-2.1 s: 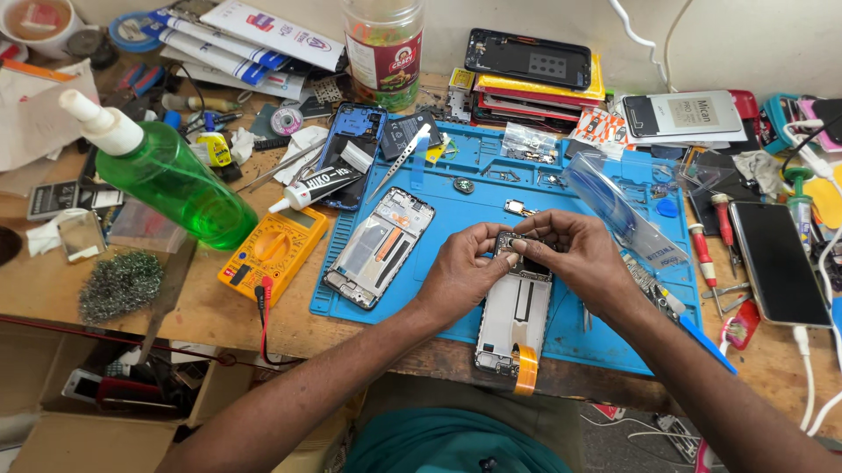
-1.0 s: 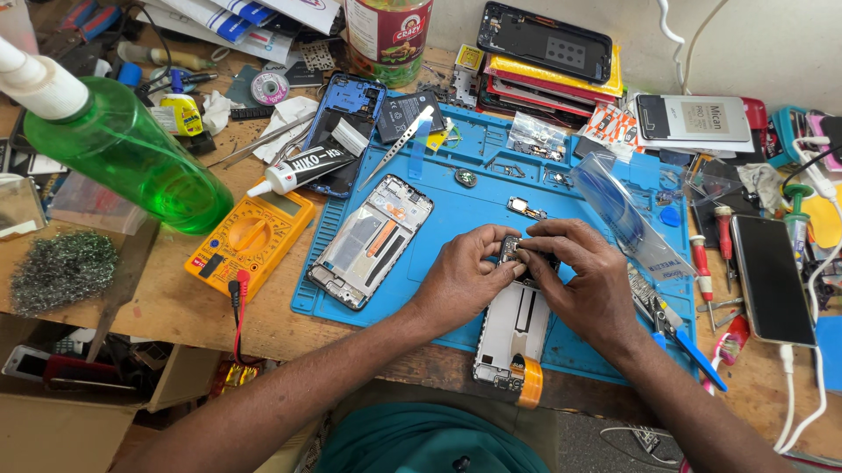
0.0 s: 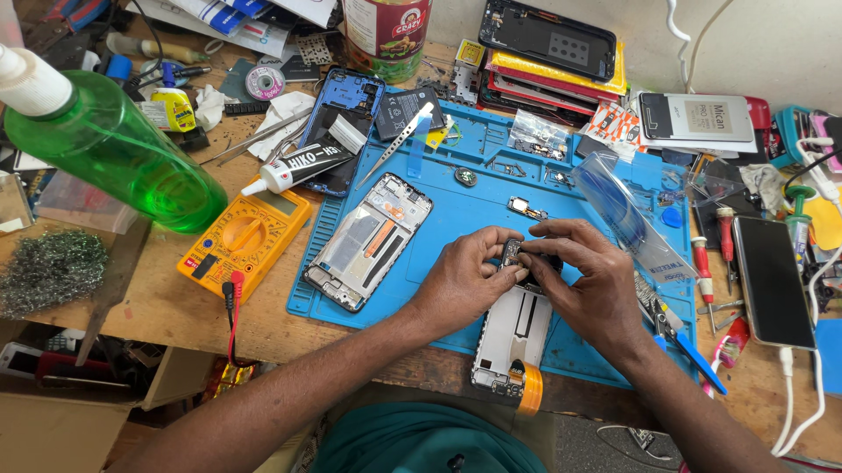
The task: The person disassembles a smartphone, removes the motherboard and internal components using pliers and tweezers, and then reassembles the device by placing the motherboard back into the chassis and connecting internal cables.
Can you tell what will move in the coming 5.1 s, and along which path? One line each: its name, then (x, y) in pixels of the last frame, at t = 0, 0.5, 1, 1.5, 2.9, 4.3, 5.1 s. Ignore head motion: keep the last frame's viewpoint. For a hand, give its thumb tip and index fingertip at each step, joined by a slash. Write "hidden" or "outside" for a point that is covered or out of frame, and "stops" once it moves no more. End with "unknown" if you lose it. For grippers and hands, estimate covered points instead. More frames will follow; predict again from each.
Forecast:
open phone chassis with motherboard and orange flex cable: (513, 327) (514, 329) (513, 327) (513, 328) (514, 276) (519, 259) (520, 263)
clear plastic zip bag: (630, 219) (630, 219) (630, 219) (630, 219) (660, 239) (691, 232) (691, 232)
pink and white toothbrush: (716, 361) (716, 361) (716, 361) (716, 361) (721, 421) (734, 308) (734, 308)
left hand: (521, 268)/(519, 237) (523, 271)/(519, 239) (521, 268)/(519, 238) (521, 268)/(520, 239) (517, 227)/(517, 203) (514, 208)/(515, 186) (514, 212)/(511, 190)
right hand: (528, 262)/(526, 245) (529, 259)/(529, 247) (528, 262)/(527, 244) (529, 259)/(527, 240) (718, 348)/(751, 327) (522, 205)/(513, 184) (524, 213)/(513, 189)

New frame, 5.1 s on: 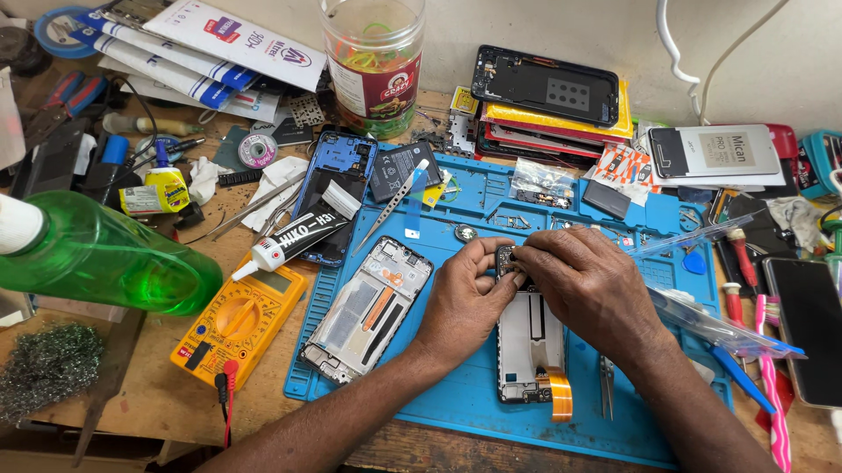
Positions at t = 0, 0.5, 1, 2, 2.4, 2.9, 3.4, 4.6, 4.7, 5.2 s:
left hand: (521, 274)/(516, 248) (518, 274)/(517, 248) (519, 272)/(517, 246) (521, 275)/(518, 248) (521, 275)/(518, 248) (517, 274)/(519, 251) (511, 259)/(519, 253) stops
right hand: (532, 274)/(518, 252) (540, 257)/(531, 239) (540, 267)/(531, 250) (533, 270)/(533, 254) (532, 269)/(532, 253) (533, 269)/(532, 254) (538, 265)/(532, 248) (531, 264)/(530, 250) stops

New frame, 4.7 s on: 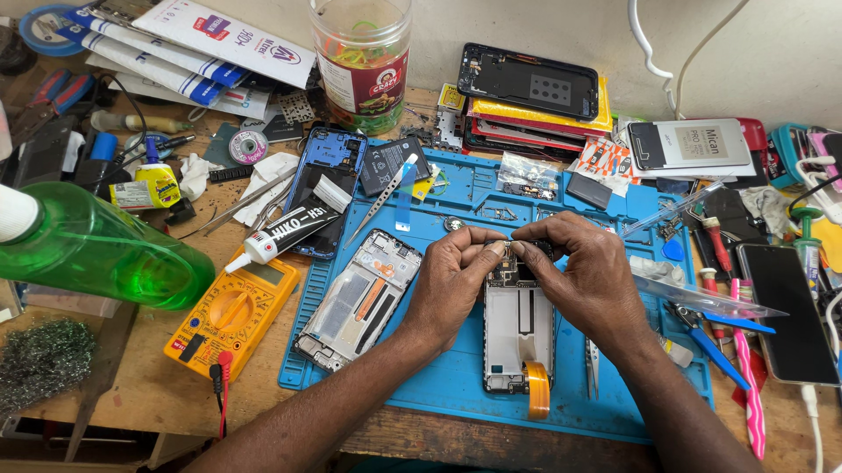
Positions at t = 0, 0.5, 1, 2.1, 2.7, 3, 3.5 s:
right hand: (516, 250)/(515, 239) (514, 253)/(513, 238) (512, 254)/(512, 237) (514, 262)/(508, 245) (515, 270)/(507, 251) (511, 274)/(504, 253) (519, 281)/(517, 260)

